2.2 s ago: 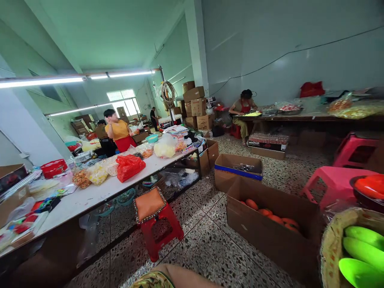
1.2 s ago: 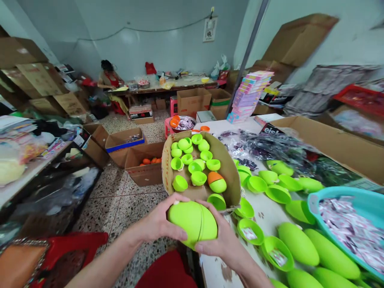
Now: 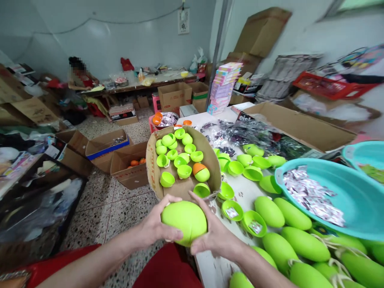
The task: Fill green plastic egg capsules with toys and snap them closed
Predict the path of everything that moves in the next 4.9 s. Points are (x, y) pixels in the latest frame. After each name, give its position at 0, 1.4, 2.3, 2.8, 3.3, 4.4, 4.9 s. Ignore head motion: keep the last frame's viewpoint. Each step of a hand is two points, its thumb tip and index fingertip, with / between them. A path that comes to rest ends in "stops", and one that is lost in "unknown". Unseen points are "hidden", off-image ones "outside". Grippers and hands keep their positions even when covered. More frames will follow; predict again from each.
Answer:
green egg capsule with sticker and cord: (184, 222) (306, 244) (325, 254) (352, 250) (344, 237) (324, 227) (322, 229)
left hand: (184, 242)/(182, 204) (297, 266)/(288, 212) (340, 264)/(310, 234) (358, 264)/(327, 230) (312, 239)/(308, 225) (245, 153)/(238, 147) (238, 148)/(238, 144)
right hand: (196, 247)/(191, 193) (327, 261)/(312, 235) (351, 260)/(333, 251) outside/(382, 256) (343, 237)/(345, 230) (307, 223)/(319, 217) (306, 228)/(325, 218)

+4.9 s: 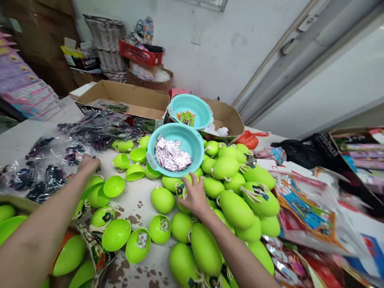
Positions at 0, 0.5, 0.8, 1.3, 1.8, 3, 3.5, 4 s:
green egg capsule with sticker and cord: (185, 190) (194, 187) stops
dark toy in clear bag: hidden (66, 168) (161, 233) outside outside (138, 278) outside (161, 264)
plain green capsule half: (138, 246) (138, 246) (138, 246) (138, 246) (138, 246) (141, 284) (148, 285) (156, 285)
left hand: (102, 161)/(96, 157) (77, 171)/(65, 159) (142, 272)/(155, 247) outside outside (137, 267)/(139, 267) outside (140, 206)/(133, 192)
right hand: (181, 199)/(183, 178) (189, 205)/(190, 181) (163, 250)/(173, 203) (143, 286)/(146, 266) unknown

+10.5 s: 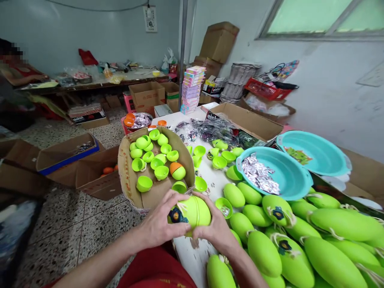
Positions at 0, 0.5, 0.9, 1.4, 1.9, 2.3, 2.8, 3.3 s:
plain green capsule half: (202, 213) (197, 214) (206, 218) (217, 205) (238, 259) (296, 267) (255, 213) (230, 205)
green capsule half with sticker and cord: (184, 214) (179, 212) (188, 215) (201, 198) (221, 239) (275, 240) (245, 202) (222, 199)
plain green capsule half: (224, 208) (224, 208) (224, 208) (224, 208) (224, 208) (224, 208) (203, 207) (199, 209)
left hand: (188, 224)/(189, 199) (184, 219)/(184, 197) (191, 206)/(189, 201) (209, 194)/(202, 183) (229, 250)/(227, 229) (226, 214)/(225, 202) (203, 216)/(203, 219) (198, 217)/(198, 218)
right hand: (188, 238)/(192, 194) (189, 226)/(189, 193) (194, 244)/(199, 203) (214, 199)/(208, 194) (239, 262)/(227, 238) (273, 255)/(297, 255) (245, 217)/(257, 205) (223, 209)/(229, 199)

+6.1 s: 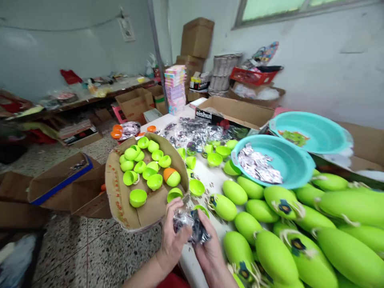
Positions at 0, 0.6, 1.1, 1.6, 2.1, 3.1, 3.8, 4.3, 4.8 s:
plain green capsule half: (200, 212) (200, 212) (206, 218) (223, 216) (236, 218) (246, 242) (239, 253) (231, 252) (225, 257)
dark toy in clear bag: (191, 225) (207, 254) (204, 213) (221, 215) (231, 214) (250, 233) (243, 243) (232, 236) (224, 251)
green capsule half with sticker and cord: (196, 187) (196, 187) (196, 187) (196, 187) (196, 187) (198, 186) (200, 228) (212, 226) (214, 239)
left hand: (193, 225)/(188, 210) (223, 264)/(220, 250) (202, 203)/(203, 204) (219, 200)/(221, 199) (245, 224)/(237, 201) (204, 194)/(210, 193) (208, 239)/(203, 217) (217, 227)/(211, 207) (220, 244)/(220, 224)

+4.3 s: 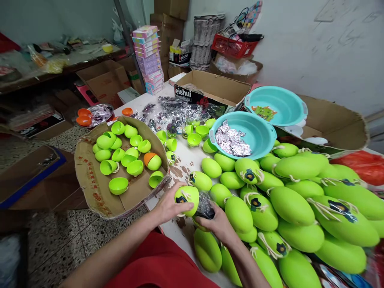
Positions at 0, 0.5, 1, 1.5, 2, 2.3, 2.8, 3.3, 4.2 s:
plain green capsule half: (202, 219) (197, 224) (201, 210) (205, 205) (204, 205) (203, 207) (187, 214) (176, 217) (172, 221)
dark toy in clear bag: (204, 206) (197, 219) (196, 206) hidden hidden hidden hidden hidden hidden
green capsule half with sticker and cord: (187, 200) (189, 210) (184, 200) (188, 200) (185, 207) (185, 205) (174, 213) (168, 212) (159, 219)
left hand: (189, 203)/(185, 185) (192, 215)/(194, 198) (187, 198)/(183, 188) (193, 204)/(189, 187) (190, 219)/(191, 192) (187, 217)/(189, 190) (184, 228)/(185, 197) (170, 238)/(173, 198) (160, 233)/(164, 200)
right hand: (199, 217)/(199, 205) (190, 228)/(187, 214) (200, 211)/(192, 194) (193, 220)/(198, 190) (196, 217)/(193, 190) (197, 211)/(190, 191) (189, 208)/(181, 201) (177, 210)/(173, 195) (168, 226)/(168, 196)

